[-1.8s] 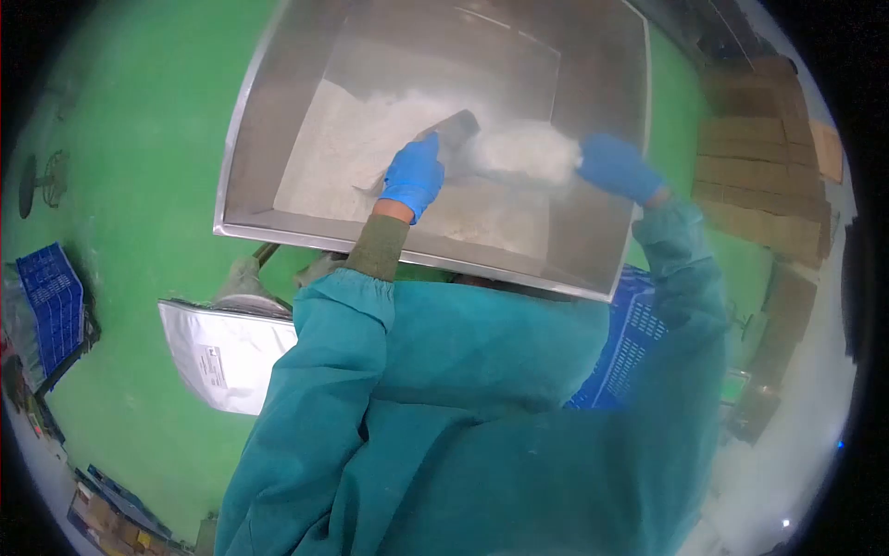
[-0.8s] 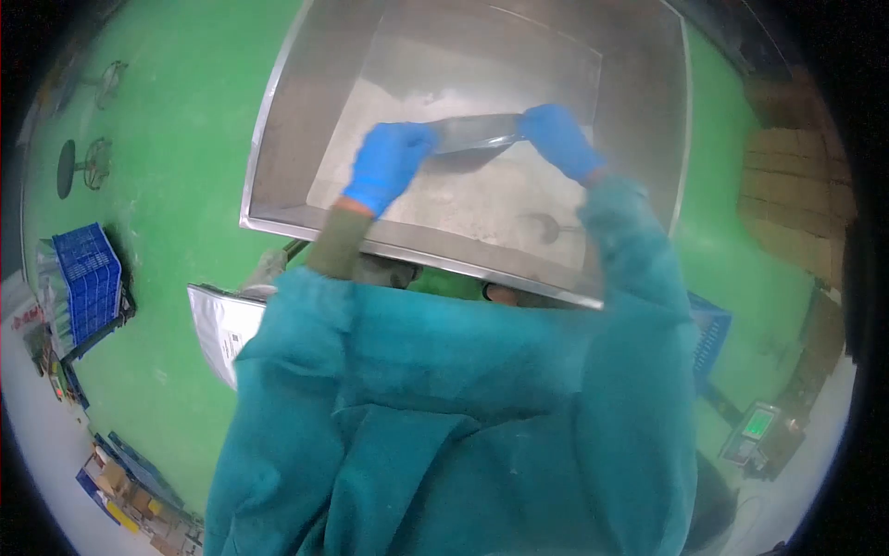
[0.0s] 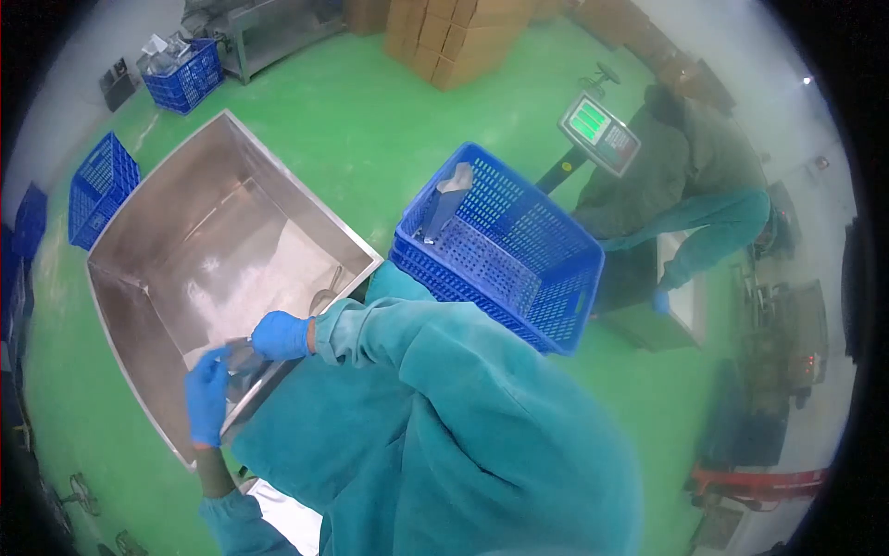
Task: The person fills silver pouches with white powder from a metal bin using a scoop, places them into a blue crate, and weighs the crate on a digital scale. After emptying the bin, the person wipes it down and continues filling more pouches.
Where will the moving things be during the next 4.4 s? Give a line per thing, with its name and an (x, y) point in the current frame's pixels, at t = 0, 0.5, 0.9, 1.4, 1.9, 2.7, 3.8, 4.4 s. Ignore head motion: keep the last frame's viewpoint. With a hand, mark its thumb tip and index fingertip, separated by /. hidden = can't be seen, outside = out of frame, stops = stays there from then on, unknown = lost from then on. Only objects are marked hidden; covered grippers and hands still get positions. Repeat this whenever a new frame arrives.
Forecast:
silver pouch: (242, 367) (475, 193) (465, 220) (459, 204) (468, 205) stops
silver pouch: (289, 517) (289, 517) (289, 517) (289, 517) (289, 517) (289, 517) (273, 526) (280, 464)
left hand: (221, 367)/(226, 358) (217, 418)/(214, 405) (217, 416)/(215, 406) (255, 366)/(252, 357) (463, 263)/(435, 254) (444, 265)/(420, 257) (288, 496)/(291, 509) (326, 418)/(318, 414)
right hand: (266, 354)/(269, 346) (471, 183)/(484, 182) (470, 189)/(473, 182) (470, 182)/(475, 183) (560, 153)/(569, 156) (535, 204)/(550, 198) (372, 399)/(366, 389) (355, 428)/(338, 424)

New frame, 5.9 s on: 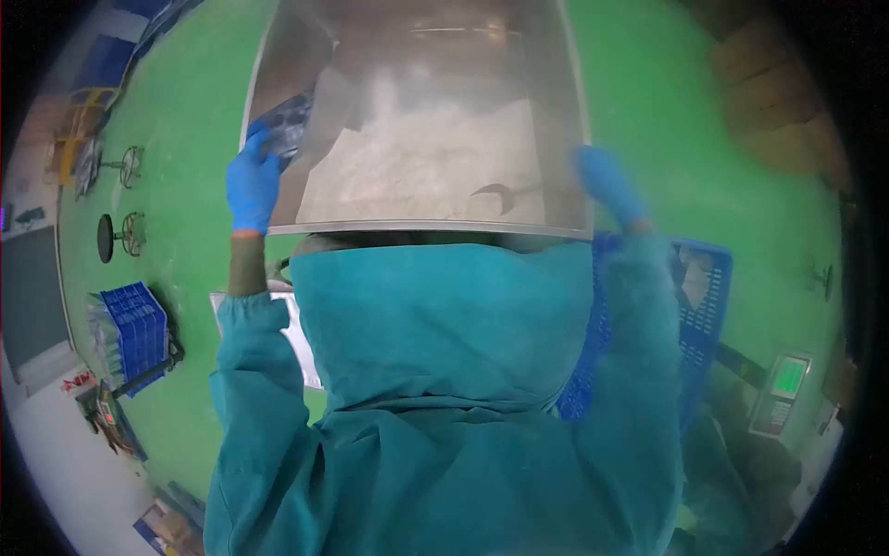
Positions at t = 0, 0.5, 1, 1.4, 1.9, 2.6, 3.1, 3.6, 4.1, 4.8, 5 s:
metal scoop: (500, 196) (494, 195) (459, 163) (425, 134) (466, 111) (455, 166) (400, 121) (479, 201) (458, 187) (500, 128) (523, 199)
silver pouch: (283, 131) (295, 137) (290, 130) (305, 155) (309, 141) (313, 138) (293, 166) (330, 196) (282, 153) (281, 146) (287, 136)
left hand: (272, 154)/(268, 132) (316, 150)/(318, 141) (333, 142)/(331, 133) (363, 151)/(367, 143) (356, 141)/(359, 137) (364, 140)/(368, 133) (355, 139)/(358, 134) (359, 176)/(359, 160) (328, 150)/(330, 133) (330, 151)/(336, 139) (331, 152)/(337, 143)
right hand: (586, 173)/(582, 172) (509, 196)/(518, 194) (427, 184)/(433, 182) (452, 124)/(459, 123) (470, 107)/(480, 108) (469, 149)/(474, 147) (391, 114)/(397, 115) (479, 199)/(484, 198) (457, 157)/(466, 154) (467, 117)/(481, 115) (445, 150)/(471, 138)

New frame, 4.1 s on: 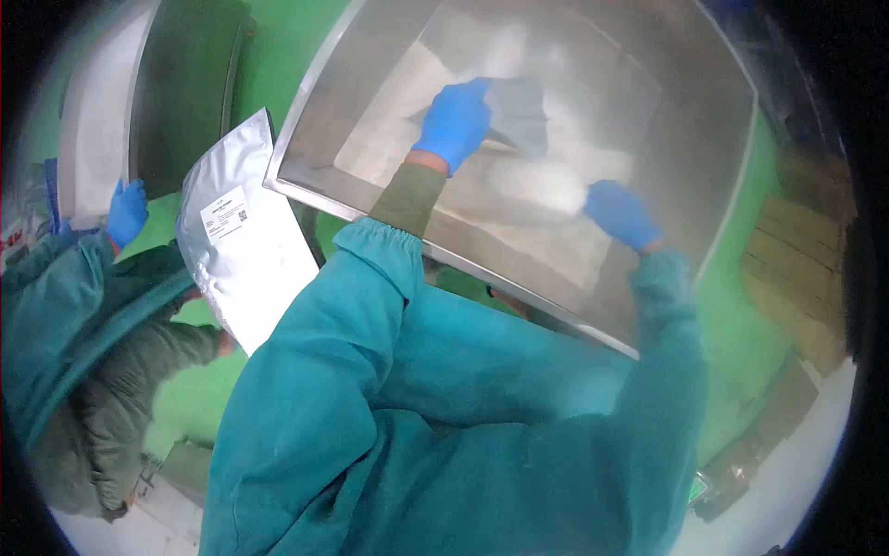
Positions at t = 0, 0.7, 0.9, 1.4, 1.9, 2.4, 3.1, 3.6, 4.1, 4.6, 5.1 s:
metal scoop: (536, 192) (615, 182) (582, 235) stops
silver pouch: (500, 115) (501, 110) (514, 112) (568, 186) (584, 353) (672, 533) (645, 391) hidden hidden hidden (651, 404)
stack of flat silver pouches: (247, 236) (247, 236) (247, 236) (247, 236) (247, 236) (247, 236) (247, 236) (254, 245) (276, 200) (256, 238) (224, 251)
left hand: (479, 104)/(486, 83) (479, 105)/(489, 95) (485, 111)/(493, 103) (491, 213)/(488, 203) (596, 388)/(598, 373) (586, 431)/(631, 405) (538, 404)/(571, 383) (275, 354)/(236, 339) (227, 297)/(231, 290) (225, 333)/(235, 334) (286, 371)/(270, 356)
right hand: (586, 197)/(589, 196) (644, 204)/(649, 205) (582, 186)/(597, 181) (603, 259)/(610, 248) (605, 363)/(609, 353) (645, 542)/(650, 539) (659, 396)/(656, 395) (655, 412)/(652, 409) (623, 430)/(615, 425) (634, 422)/(632, 416) (627, 456)/(621, 447)

